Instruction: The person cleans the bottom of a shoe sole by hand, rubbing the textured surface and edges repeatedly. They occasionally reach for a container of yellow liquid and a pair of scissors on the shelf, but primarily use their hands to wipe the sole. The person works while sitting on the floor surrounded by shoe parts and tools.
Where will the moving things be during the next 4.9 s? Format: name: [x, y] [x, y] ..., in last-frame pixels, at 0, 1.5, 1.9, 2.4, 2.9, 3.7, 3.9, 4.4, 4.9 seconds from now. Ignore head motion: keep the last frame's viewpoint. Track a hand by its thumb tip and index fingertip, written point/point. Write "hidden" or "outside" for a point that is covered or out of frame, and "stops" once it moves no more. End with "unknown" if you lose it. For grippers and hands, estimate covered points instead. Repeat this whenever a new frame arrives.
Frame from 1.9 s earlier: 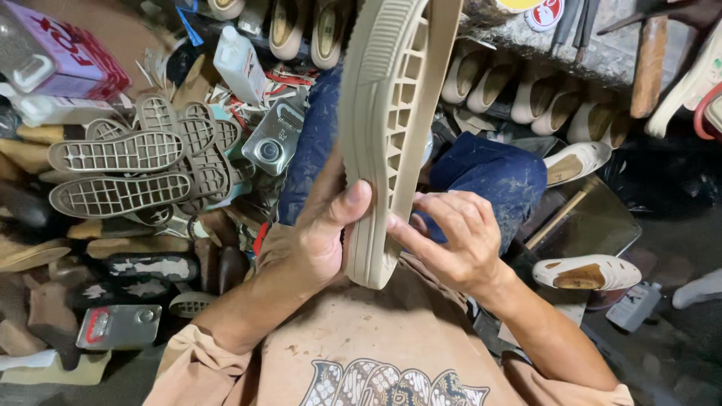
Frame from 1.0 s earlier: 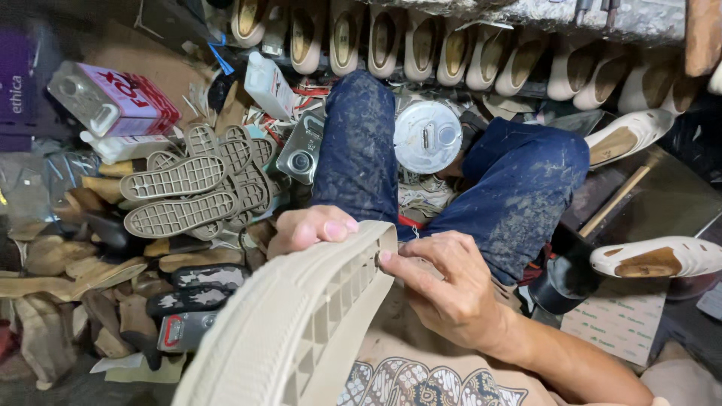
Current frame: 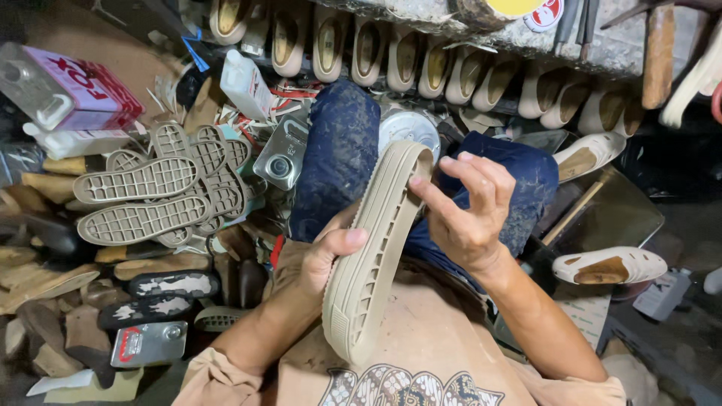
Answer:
beige rubber shoe sole with grid pattern: [378, 250] [408, 168] [417, 199] [426, 216] [416, 192] [398, 163] [389, 147] [379, 121] [389, 97]
left hand: [366, 242]/[387, 200] [376, 202]/[395, 135] [383, 244]/[405, 160] [388, 261]/[417, 172] [372, 220]/[395, 150] [348, 198]/[369, 141] [350, 175]/[374, 132] [351, 139]/[369, 107] [358, 125]/[377, 85]
right hand: [437, 192]/[418, 187] [473, 149]/[476, 106] [457, 206]/[441, 208] [502, 150]/[481, 148] [448, 208]/[424, 208] [415, 241]/[395, 239] [424, 241]/[403, 241] [476, 28]/outside [520, 114]/[521, 85]

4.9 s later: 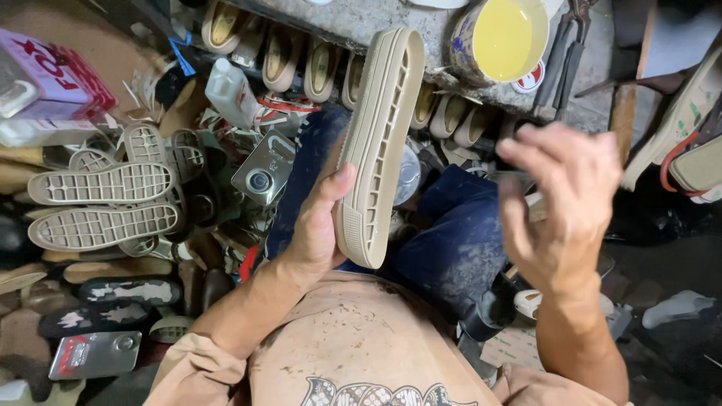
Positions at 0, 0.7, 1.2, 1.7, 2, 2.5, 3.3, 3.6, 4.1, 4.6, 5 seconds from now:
beige rubber shoe sole with grid pattern: [381, 149] [411, 206] [347, 222] [274, 396] [319, 392] [327, 390] [333, 206] [344, 212] [364, 220] [367, 228] [368, 238]
left hand: [350, 176]/[370, 133] [367, 255]/[386, 177] [317, 346]/[339, 251] [283, 347]/[310, 313] [318, 386]/[304, 371] [315, 375]/[319, 363] [310, 228]/[324, 190] [314, 218]/[333, 185] [336, 207]/[386, 214] [335, 229]/[392, 227] [341, 254]/[366, 208]
right hand: [500, 181]/[503, 156] [428, 251]/[408, 250] [400, 336]/[384, 329] [388, 327]/[364, 314] [391, 358]/[368, 344] [386, 370]/[360, 357] [492, 127]/[534, 80] [470, 96]/[508, 42] [490, 192]/[497, 156] [362, 322]/[370, 255] [358, 290]/[375, 205]

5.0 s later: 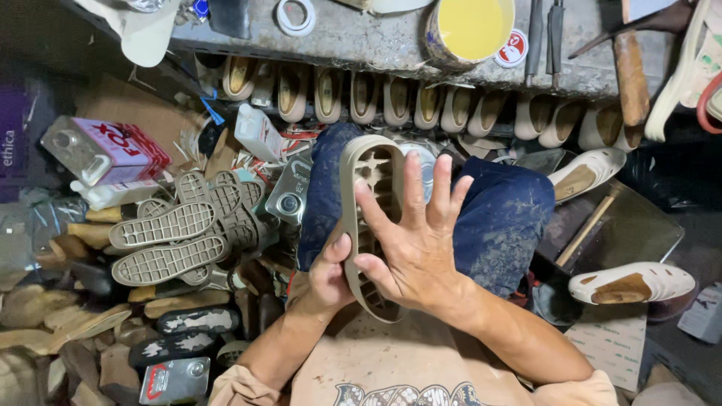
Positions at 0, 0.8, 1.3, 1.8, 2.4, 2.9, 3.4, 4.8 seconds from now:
beige rubber shoe sole with grid pattern: [372, 226] [339, 201] [357, 223] [316, 191] [328, 223] [370, 229] [373, 239] [357, 234]
left hand: [346, 242]/[369, 199] [309, 223]/[363, 196] [338, 253]/[355, 200] [274, 241]/[300, 170] [290, 195]/[341, 178] [335, 186]/[389, 176] [331, 204]/[387, 194] [309, 213]/[361, 185]
right hand: [360, 267]/[364, 188] [358, 312]/[355, 235] [346, 266]/[363, 178] [436, 225]/[422, 182] [461, 57]/[493, 13] [423, 214]/[418, 155] [387, 264]/[379, 192] [393, 296]/[372, 234]

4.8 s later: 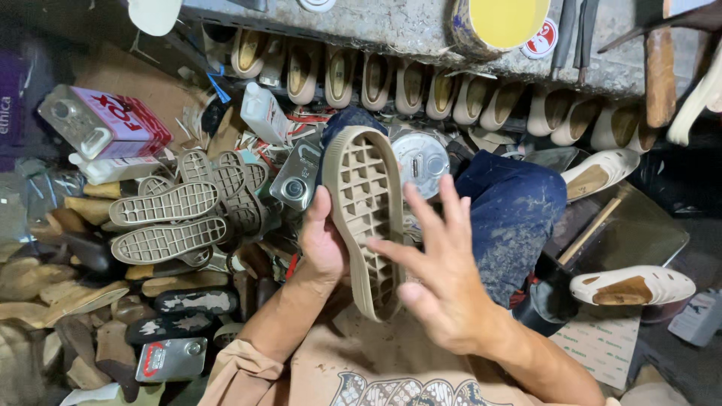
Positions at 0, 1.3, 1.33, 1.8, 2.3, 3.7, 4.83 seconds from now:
beige rubber shoe sole with grid pattern: [368, 221] [369, 259] [366, 260] [367, 267] [362, 245] [414, 241] [406, 208]
left hand: [320, 198]/[373, 172] [351, 204]/[419, 199] [355, 203]/[421, 201] [368, 205]/[425, 213] [353, 194]/[415, 193] [407, 195]/[434, 194] [388, 170]/[418, 181]
right hand: [406, 286]/[387, 222] [632, 137]/[648, 83] [615, 137]/[643, 82] [425, 130]/[465, 61] [647, 191]/[635, 91] [556, 269]/[538, 136] outside/[261, 401]

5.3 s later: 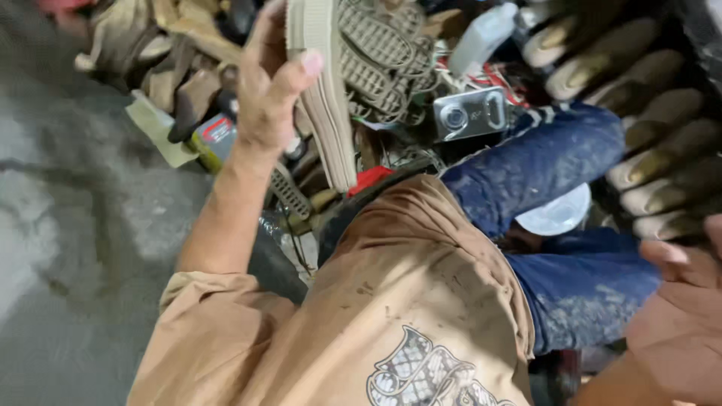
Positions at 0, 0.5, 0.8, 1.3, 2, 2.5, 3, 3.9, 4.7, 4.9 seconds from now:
beige rubber shoe sole with grid pattern: [324, 79] [261, 146] [302, 168] [308, 168] [320, 165] stops
beige rubber shoe sole with grid pattern: [367, 62] [367, 62] [367, 62] [367, 62] [367, 62] [367, 62] [337, 48] [596, 125] [659, 221] [686, 220]
left hand: [316, 74]/[315, 18] [281, 162]/[224, 149] [328, 191]/[280, 183] [337, 187]/[285, 182] [343, 187]/[297, 180] [317, 102]/[322, 108] [334, 65]/[312, 63] [555, 96]/[591, 113] [623, 204]/[645, 196] [660, 201]/[681, 189]
right hand: [668, 258]/[698, 273] [653, 207]/[649, 195] [679, 248]/[643, 248] [514, 160]/[550, 128] [529, 174]/[554, 153] [582, 200]/[656, 179] outside outside [715, 239]/outside [718, 236]/outside

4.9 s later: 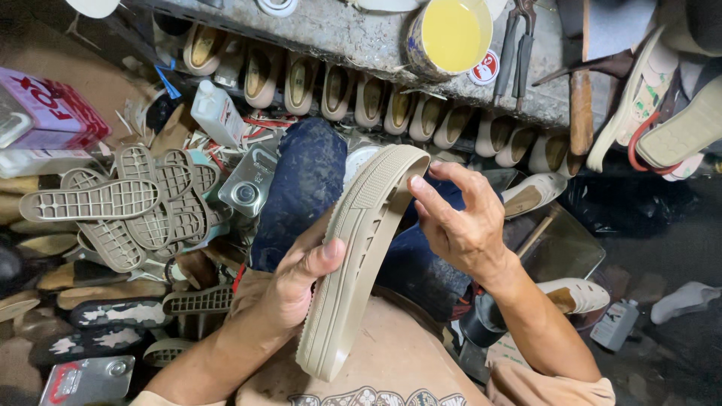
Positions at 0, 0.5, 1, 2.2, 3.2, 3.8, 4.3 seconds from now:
beige rubber shoe sole with grid pattern: [357, 262] [350, 260] [358, 261] [361, 242] [333, 219] [384, 224] [437, 253]
left hand: [341, 247]/[368, 202] [340, 251]/[367, 203] [344, 263]/[371, 204] [345, 243]/[364, 192] [293, 196]/[324, 182] [335, 198]/[365, 177] [400, 227]/[409, 203]
right hand: [424, 205]/[415, 190] [416, 221]/[398, 212] [432, 204]/[409, 197] [397, 262]/[374, 269] [454, 245]/[459, 219] [567, 305]/[607, 304] [446, 340]/[463, 326]

